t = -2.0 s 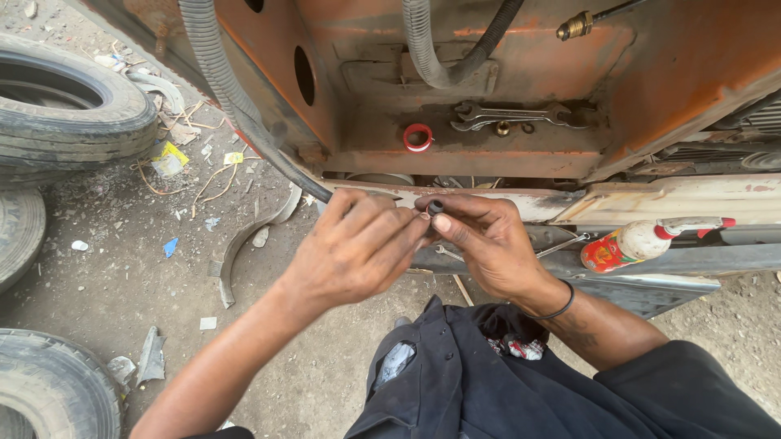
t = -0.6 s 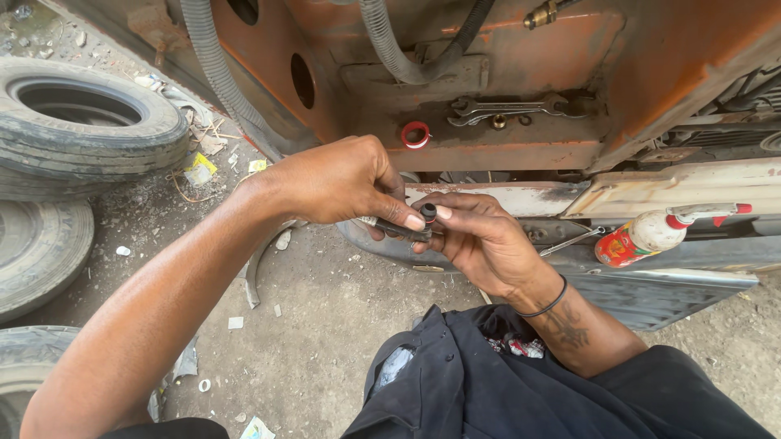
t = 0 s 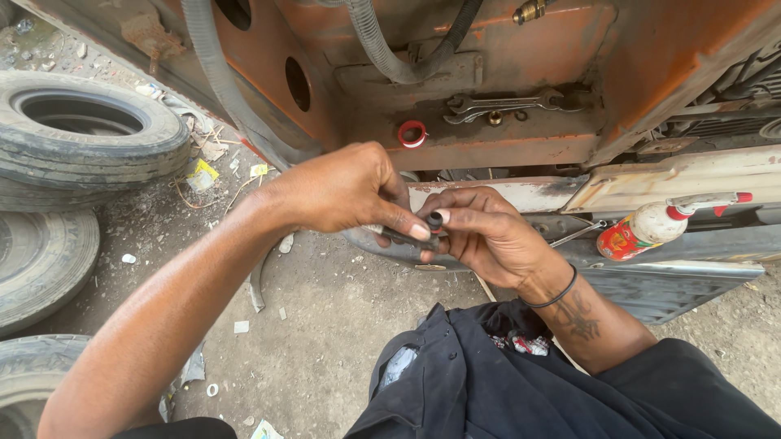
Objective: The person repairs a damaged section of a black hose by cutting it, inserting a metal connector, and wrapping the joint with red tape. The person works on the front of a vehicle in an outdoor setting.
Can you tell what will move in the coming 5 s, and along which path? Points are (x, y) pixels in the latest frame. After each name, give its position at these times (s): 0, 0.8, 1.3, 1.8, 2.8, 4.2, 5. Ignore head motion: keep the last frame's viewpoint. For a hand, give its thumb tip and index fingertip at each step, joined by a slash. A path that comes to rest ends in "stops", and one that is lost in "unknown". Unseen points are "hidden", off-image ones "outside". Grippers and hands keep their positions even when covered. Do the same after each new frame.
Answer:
black hose with white label and elbow connector: (390, 233) (413, 218) (316, 174) (315, 171) (320, 184) (318, 222) (318, 227)
left hand: (423, 240)/(399, 229) (412, 232)/(406, 212) (415, 227)/(409, 203) (418, 225)/(412, 200) (418, 231)/(407, 210) (350, 270)/(356, 243) (355, 272)/(361, 239)
right hand: (448, 212)/(429, 213) (469, 200)/(442, 193) (477, 198)/(456, 196) (480, 188)/(451, 181) (460, 225)/(452, 202) (389, 249)/(371, 227) (382, 250)/(365, 237)

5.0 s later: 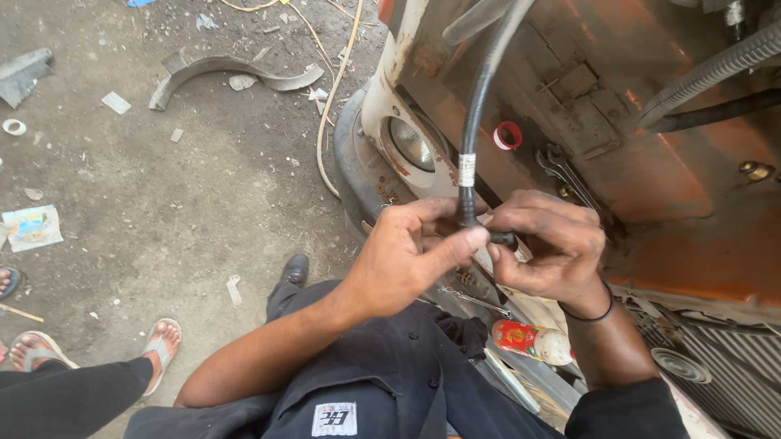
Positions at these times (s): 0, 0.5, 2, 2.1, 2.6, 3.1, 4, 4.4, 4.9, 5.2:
black hose with white label and elbow connector: (467, 163) (463, 167) (475, 164) (471, 162) (474, 169) (462, 168) (473, 152) (487, 185) (541, 194) (551, 204)
red spool of white thread tape: (508, 135) (508, 135) (508, 135) (508, 135) (508, 135) (508, 135) (508, 135) (508, 135) (532, 177) (536, 209)
left hand: (475, 239)/(489, 215) (475, 240)/(486, 216) (478, 232)/(489, 204) (475, 226)/(488, 198) (479, 235)/(491, 206) (463, 239)/(481, 211) (445, 215)/(454, 196) (450, 244)/(456, 230) (507, 248)/(513, 236) (533, 257)/(539, 249)
right hand: (490, 239)/(494, 217) (487, 245)/(489, 221) (498, 231)/(499, 221) (501, 234)/(498, 219) (495, 255)/(502, 240) (494, 269)/(489, 247) (524, 224)/(499, 226) (443, 282)/(437, 287) (516, 193)/(531, 188) (522, 218)/(535, 214)

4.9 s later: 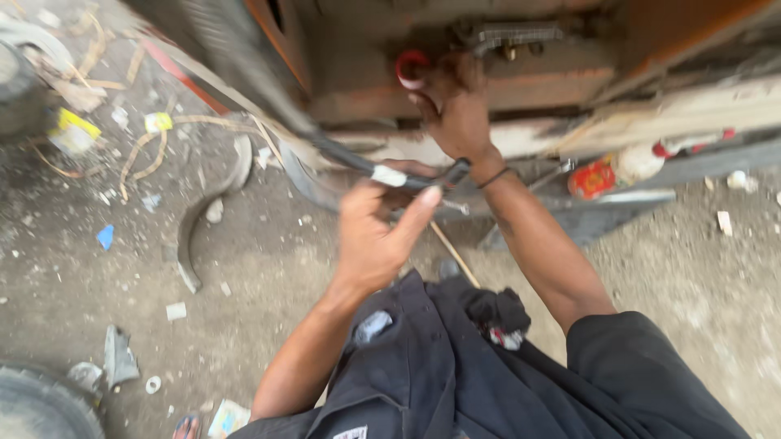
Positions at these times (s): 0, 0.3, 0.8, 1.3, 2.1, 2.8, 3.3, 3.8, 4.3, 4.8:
black hose with white label and elbow connector: (381, 172) (401, 164) (462, 108) (462, 108) (462, 108) (462, 108) (366, 124) (336, 266) (342, 255) (342, 250)
red spool of white thread tape: (412, 69) (433, 99) (578, 203) (617, 232) (610, 284) (576, 273) (522, 254) (437, 232) (441, 266) (441, 274)
left hand: (433, 197)/(429, 176) (461, 178)/(462, 161) (495, 178)/(493, 131) (533, 229)/(529, 203) (538, 247)/(534, 237) (486, 228)/(490, 219) (417, 116)/(406, 77) (449, 202)/(420, 194) (445, 164)/(416, 177) (450, 164)/(401, 168)
right hand: (418, 96)/(423, 79) (442, 116)/(448, 99) (527, 223)/(627, 176) (569, 253)/(590, 209) (549, 258)/(557, 241) (537, 244)/(536, 219) (554, 162)/(565, 137) (502, 140)/(507, 106) (487, 173)/(485, 154) (490, 173)/(485, 148)

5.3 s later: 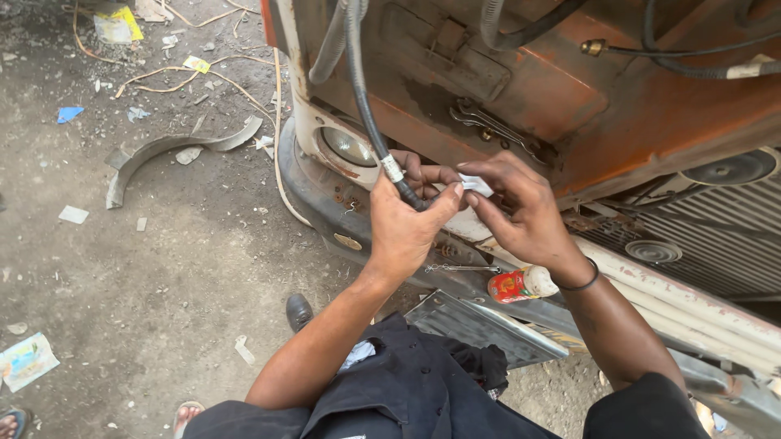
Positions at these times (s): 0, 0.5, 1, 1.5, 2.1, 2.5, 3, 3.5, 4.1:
black hose with white label and elbow connector: (388, 162) (394, 161) (395, 157) (390, 138) (389, 138) (396, 143) (382, 148) (380, 158) (375, 155)
red spool of white thread tape: (476, 185) (483, 189) (505, 148) (472, 137) (466, 137) (464, 137) (444, 129) (430, 173) (439, 213)
left hand: (456, 188)/(420, 173) (459, 188)/(424, 170) (419, 180)/(433, 176) (438, 197)/(439, 163) (443, 197)/(442, 161) (454, 201)/(449, 163) (445, 210)/(434, 171) (430, 213)/(417, 175) (418, 208)/(409, 177)
right hand: (472, 198)/(465, 168) (475, 196)/(469, 186) (490, 181)/(478, 170) (468, 183)/(434, 171) (479, 180)/(433, 177) (482, 187)/(432, 180) (460, 183)/(439, 162) (447, 204)/(433, 188) (434, 224)/(452, 182)

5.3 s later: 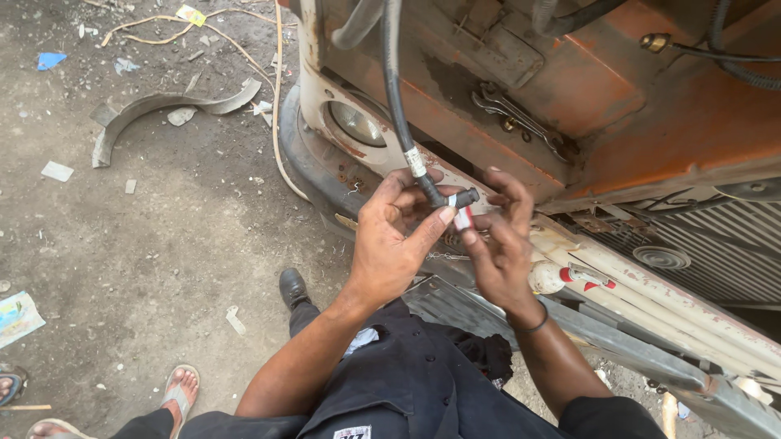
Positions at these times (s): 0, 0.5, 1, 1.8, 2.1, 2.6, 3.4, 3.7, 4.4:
black hose with white label and elbow connector: (412, 156) (418, 149) (432, 149) (425, 145) (455, 144) (430, 145) (400, 110) (398, 123) (407, 133)
red spool of white thread tape: (464, 218) (471, 248) (471, 182) (456, 156) (466, 164) (450, 188) (425, 227) (425, 254) (439, 196)
left hand: (449, 212)/(440, 175) (443, 199)/(430, 162) (455, 209)/(434, 164) (439, 211)/(421, 160) (436, 210)/(432, 183) (426, 138)/(447, 115) (404, 134)/(404, 109) (403, 139)/(388, 117) (410, 155)/(407, 152)
right hand: (462, 231)/(465, 225) (482, 256)/(473, 261) (499, 179)/(460, 177) (473, 198)/(439, 154) (460, 190)/(454, 181) (453, 192)/(456, 188) (421, 242)/(409, 236) (431, 264)/(413, 256) (459, 168)/(422, 175)

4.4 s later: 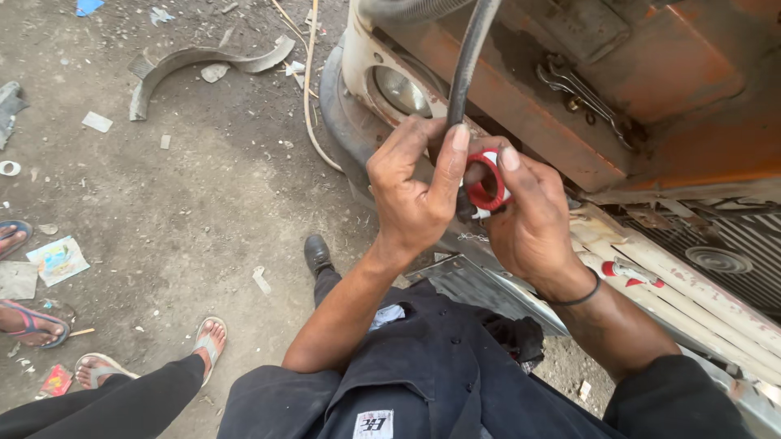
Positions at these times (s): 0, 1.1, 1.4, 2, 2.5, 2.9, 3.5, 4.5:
black hose with white label and elbow connector: (458, 107) (484, 24) (488, 37) (505, 65) (494, 60) (489, 65) (476, 65) (470, 59)
red spool of white thread tape: (487, 179) (444, 203) (434, 220) (478, 197) (430, 227) (462, 222) (433, 229) (445, 239)
left hand: (460, 132)/(456, 129) (480, 57)/(479, 19) (479, 68)/(477, 24) (495, 96)/(492, 44) (482, 96)/(477, 44) (480, 99)/(475, 54) (471, 101)/(466, 55) (464, 94)/(458, 52)
right hand: (513, 149)/(468, 155) (444, 219)/(434, 182) (431, 231)/(420, 229) (506, 183)/(462, 171) (440, 242)/(429, 238) (480, 225)/(445, 209) (438, 247)/(428, 241) (451, 260)/(436, 254)

